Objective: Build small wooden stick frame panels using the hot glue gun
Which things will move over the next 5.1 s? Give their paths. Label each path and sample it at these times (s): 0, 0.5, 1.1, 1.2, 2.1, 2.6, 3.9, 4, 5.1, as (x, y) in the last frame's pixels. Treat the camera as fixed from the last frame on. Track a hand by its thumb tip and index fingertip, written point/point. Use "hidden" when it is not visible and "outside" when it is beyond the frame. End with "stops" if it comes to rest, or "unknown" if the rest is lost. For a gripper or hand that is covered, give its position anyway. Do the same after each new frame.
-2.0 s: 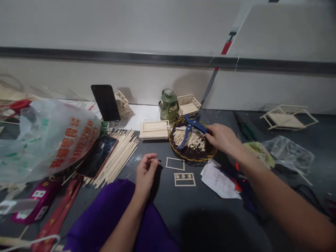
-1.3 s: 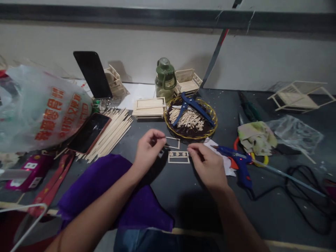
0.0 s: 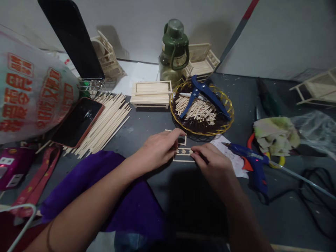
left hand: (174, 149)/(186, 137) (175, 149)/(187, 140) (176, 150)/(189, 141) (176, 150)/(189, 141) (178, 149)/(187, 138) (177, 149)/(187, 139) (171, 139)/(171, 140) (170, 138)/(170, 139) (174, 152)/(183, 145)
right hand: (194, 153)/(191, 150) (193, 152)/(191, 152) (194, 153)/(191, 152) (194, 153)/(191, 152) (185, 151)/(181, 148) (187, 150)/(183, 148) (199, 149)/(193, 146) (201, 150)/(194, 146) (193, 154)/(188, 153)

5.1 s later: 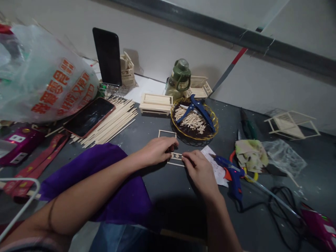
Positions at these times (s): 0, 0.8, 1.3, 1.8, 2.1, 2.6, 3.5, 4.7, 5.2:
left hand: (170, 154)/(178, 149) (170, 153)/(178, 149) (170, 152)/(178, 150) (169, 152)/(177, 149) (169, 151)/(177, 148) (168, 152)/(176, 149) (168, 153)/(176, 149) (170, 148)/(178, 149) (176, 146)/(178, 147)
right hand: (185, 157)/(181, 157) (193, 154)/(189, 153) (179, 157)/(176, 155) (180, 157)/(176, 155) (178, 157)/(174, 153) (175, 156)/(171, 152) (175, 156)/(171, 154) (207, 154)/(205, 153) (236, 176)/(239, 183)

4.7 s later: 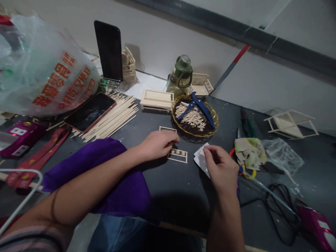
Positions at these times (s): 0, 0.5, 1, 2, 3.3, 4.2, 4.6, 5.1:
blue hot glue gun: (239, 172) (231, 167) (231, 168) (236, 165) (237, 169) (219, 173) (217, 172) (216, 172)
left hand: (170, 144)/(178, 145) (176, 142)/(178, 143) (187, 159)/(187, 156) (197, 196)/(199, 169) (187, 178)/(188, 176) (179, 169)/(181, 164) stops
right hand: (206, 150)/(205, 149) (234, 172)/(237, 179) (228, 174)/(234, 181) (234, 175)/(239, 168) (228, 181)/(231, 180) (210, 184)/(212, 177) stops

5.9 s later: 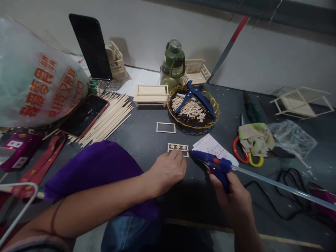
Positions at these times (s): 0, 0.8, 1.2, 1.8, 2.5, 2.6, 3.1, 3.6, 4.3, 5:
right hand: (212, 175)/(212, 166) (213, 175)/(215, 170) (213, 175)/(215, 168) (214, 175)/(216, 169) (213, 175)/(216, 169) (213, 175)/(216, 168) (213, 175)/(217, 167) (214, 175)/(217, 167) (214, 176)/(215, 169) (216, 175)/(219, 170)

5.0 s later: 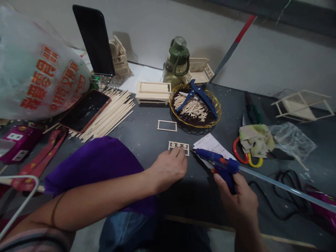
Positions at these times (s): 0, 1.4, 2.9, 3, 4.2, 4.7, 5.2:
blue hot glue gun: (223, 165) (219, 156) (220, 159) (220, 160) (219, 162) (206, 159) (202, 160)
left hand: (181, 163)/(183, 157) (179, 163)/(180, 158) (168, 144)/(170, 143) (170, 145)/(170, 144) (171, 144)/(169, 144) (166, 140)/(171, 143) (166, 142)/(170, 144)
right hand: (216, 174)/(219, 169) (211, 166)/(214, 159) (212, 170)/(216, 160) (213, 170)/(216, 163) (212, 172)/(215, 167) (200, 170)/(202, 163) (197, 171)/(199, 165)

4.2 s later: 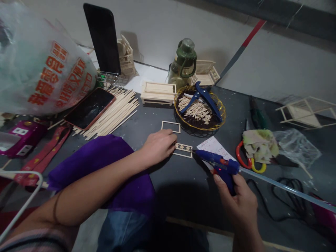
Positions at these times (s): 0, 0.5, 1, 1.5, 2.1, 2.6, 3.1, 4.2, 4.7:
blue hot glue gun: (223, 165) (209, 162) (205, 163) (204, 161) (226, 162) (206, 162) (204, 159) stops
right hand: (216, 176)/(218, 171) (204, 173)/(205, 166) (201, 174)/(202, 168) (200, 173)/(202, 166) (219, 174)/(221, 167) (201, 173)/(202, 166) (198, 171)/(200, 164) stops

